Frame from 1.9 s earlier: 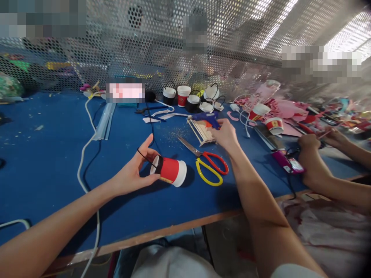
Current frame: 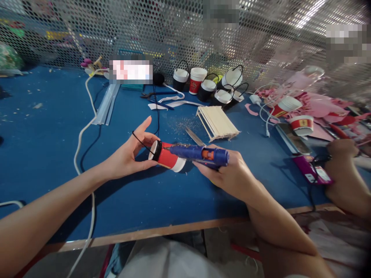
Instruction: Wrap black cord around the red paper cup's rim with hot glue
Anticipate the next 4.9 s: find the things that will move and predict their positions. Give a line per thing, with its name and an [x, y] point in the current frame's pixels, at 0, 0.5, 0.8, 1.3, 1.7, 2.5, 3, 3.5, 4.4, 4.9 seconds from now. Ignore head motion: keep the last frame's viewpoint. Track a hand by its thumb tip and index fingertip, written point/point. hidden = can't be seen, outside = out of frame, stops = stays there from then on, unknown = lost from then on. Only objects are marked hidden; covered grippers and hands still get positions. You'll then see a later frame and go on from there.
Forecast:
red paper cup with black band: [168, 156] [168, 158] [169, 157] [169, 159] [170, 158] [168, 157] [169, 155] [170, 159] [165, 149] [166, 149]
blue hot glue gun: [202, 155] [202, 159] [202, 159] [203, 150] [203, 149] [201, 162] [199, 164] [203, 153] [229, 103] [228, 112]
left hand: [156, 164]/[151, 118] [156, 165]/[153, 120] [156, 165]/[154, 120] [156, 167]/[155, 121] [156, 168]/[156, 122] [157, 165]/[151, 117] [157, 164]/[149, 116] [158, 167]/[154, 120] [156, 156]/[145, 114] [156, 157]/[146, 115]
right hand: [197, 165]/[202, 164] [197, 167]/[202, 166] [197, 166]/[203, 167] [198, 160]/[200, 160] [199, 159]/[200, 159] [198, 169]/[201, 170] [198, 172]/[200, 171] [197, 160]/[202, 161] [222, 111]/[229, 116] [211, 117]/[214, 118]

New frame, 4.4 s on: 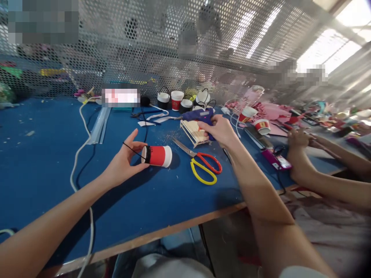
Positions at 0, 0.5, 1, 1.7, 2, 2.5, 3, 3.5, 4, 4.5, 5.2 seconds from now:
red paper cup with black band: [157, 156] [157, 156] [158, 162] [163, 166] [165, 166] [164, 168] [164, 167] [164, 167] [164, 167] [162, 171] [166, 169]
blue hot glue gun: [201, 116] [201, 122] [202, 129] stops
black cord strand: [130, 148] [130, 147] [139, 146] [156, 140] [157, 143] [157, 143] [157, 143] [156, 141] [156, 143] stops
left hand: [149, 164]/[138, 129] [149, 165]/[138, 130] [151, 168]/[141, 132] [153, 174]/[150, 137] [152, 176]/[150, 138] [151, 175]/[153, 142] [153, 175]/[156, 147] [153, 175]/[155, 146] [152, 172]/[158, 149] [154, 169]/[152, 150] [153, 175]/[155, 150]
right hand: [197, 122]/[203, 125] [190, 127]/[193, 128] [144, 152]/[147, 158] [156, 144]/[162, 148] [156, 147]/[160, 152] [156, 148]/[160, 154] [157, 147]/[161, 152] [158, 142]/[165, 148] [156, 147]/[161, 152] [155, 151]/[157, 156] [157, 147]/[161, 153]

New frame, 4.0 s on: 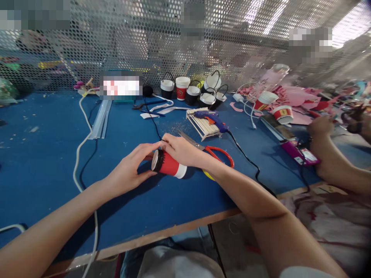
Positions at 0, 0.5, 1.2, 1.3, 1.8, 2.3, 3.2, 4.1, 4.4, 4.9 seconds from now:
red paper cup with black band: [169, 164] [167, 168] [171, 167] [170, 166] [173, 170] [169, 165] [164, 158] stops
blue hot glue gun: [212, 120] [212, 120] [212, 120] [212, 120] [212, 120] [212, 120] [209, 117] [196, 145] [194, 153] [195, 157]
black cord strand: [159, 137] [159, 139] [159, 139] [159, 140] [153, 136] [150, 134] stops
left hand: [156, 170]/[161, 144] [157, 167]/[156, 145] [156, 173]/[158, 146] [157, 173]/[158, 146] [157, 178]/[167, 154] [155, 172]/[161, 148] [151, 166]/[155, 143] [152, 166]/[154, 146] stops
right hand: [160, 142]/[166, 148] [158, 147]/[161, 152] [160, 142]/[165, 148] [160, 141]/[166, 147] [149, 141]/[160, 147] [185, 146]/[184, 161] [215, 124]/[217, 124] [189, 157]/[192, 158] [188, 162]/[194, 163] [189, 167]/[194, 165]

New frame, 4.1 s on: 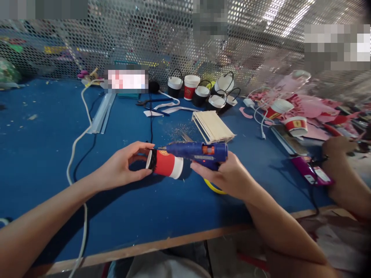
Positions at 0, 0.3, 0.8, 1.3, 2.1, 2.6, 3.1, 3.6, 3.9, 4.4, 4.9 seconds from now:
blue hot glue gun: [200, 152] [197, 161] [197, 166] [199, 164] [199, 159] [200, 158] [201, 159] [200, 164] [198, 168] [199, 169] [200, 157]
right hand: [191, 166]/[195, 165] [190, 171]/[196, 172] [191, 176]/[196, 175] [192, 176]/[200, 177] [192, 173]/[202, 174] [193, 172]/[198, 171] [193, 169]/[197, 168] [194, 176]/[202, 176] [193, 181]/[197, 177] [193, 180]/[202, 180] [193, 168]/[198, 167]

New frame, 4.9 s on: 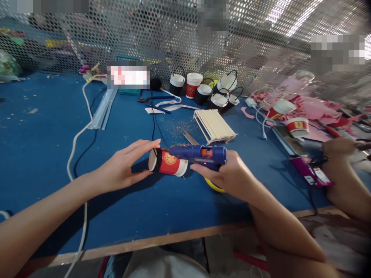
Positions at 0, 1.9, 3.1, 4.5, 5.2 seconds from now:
red paper cup with black band: [168, 162] [166, 158] [169, 165] [170, 166] [172, 172]
blue hot glue gun: [201, 154] hidden [225, 126] stops
black cord strand: [154, 131] [154, 131] [152, 139] [169, 135] [173, 134]
left hand: [150, 167]/[161, 144] [151, 166]/[156, 134] [153, 172]/[158, 132] [154, 174]/[158, 135] [157, 179]/[163, 158]

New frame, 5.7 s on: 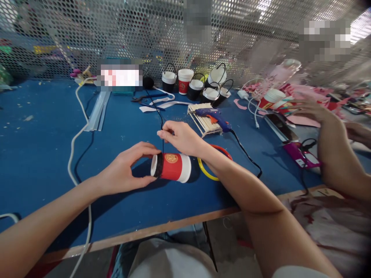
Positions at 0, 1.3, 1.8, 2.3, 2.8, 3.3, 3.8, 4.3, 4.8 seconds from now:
red paper cup with black band: [171, 167] [167, 164] [169, 164] [169, 162] [171, 165] [169, 162] [155, 141] [150, 131] [153, 135]
black cord strand: [162, 133] [157, 137] [160, 137] [158, 136] [158, 137] [155, 137] [150, 112] stops
left hand: [154, 175]/[160, 155] [156, 168]/[157, 154] [157, 171]/[158, 152] [156, 172]/[159, 149] [157, 174]/[162, 152] [154, 172]/[159, 152] [145, 154]/[145, 133] [142, 147]/[137, 125] [144, 148]/[139, 129]
right hand: [158, 132]/[165, 138] [155, 139]/[162, 146] [156, 135]/[165, 142] [156, 139]/[163, 144] [155, 140]/[164, 146] [157, 132]/[161, 143] [170, 149]/[175, 166] [186, 140]/[182, 145] [197, 122]/[194, 138]

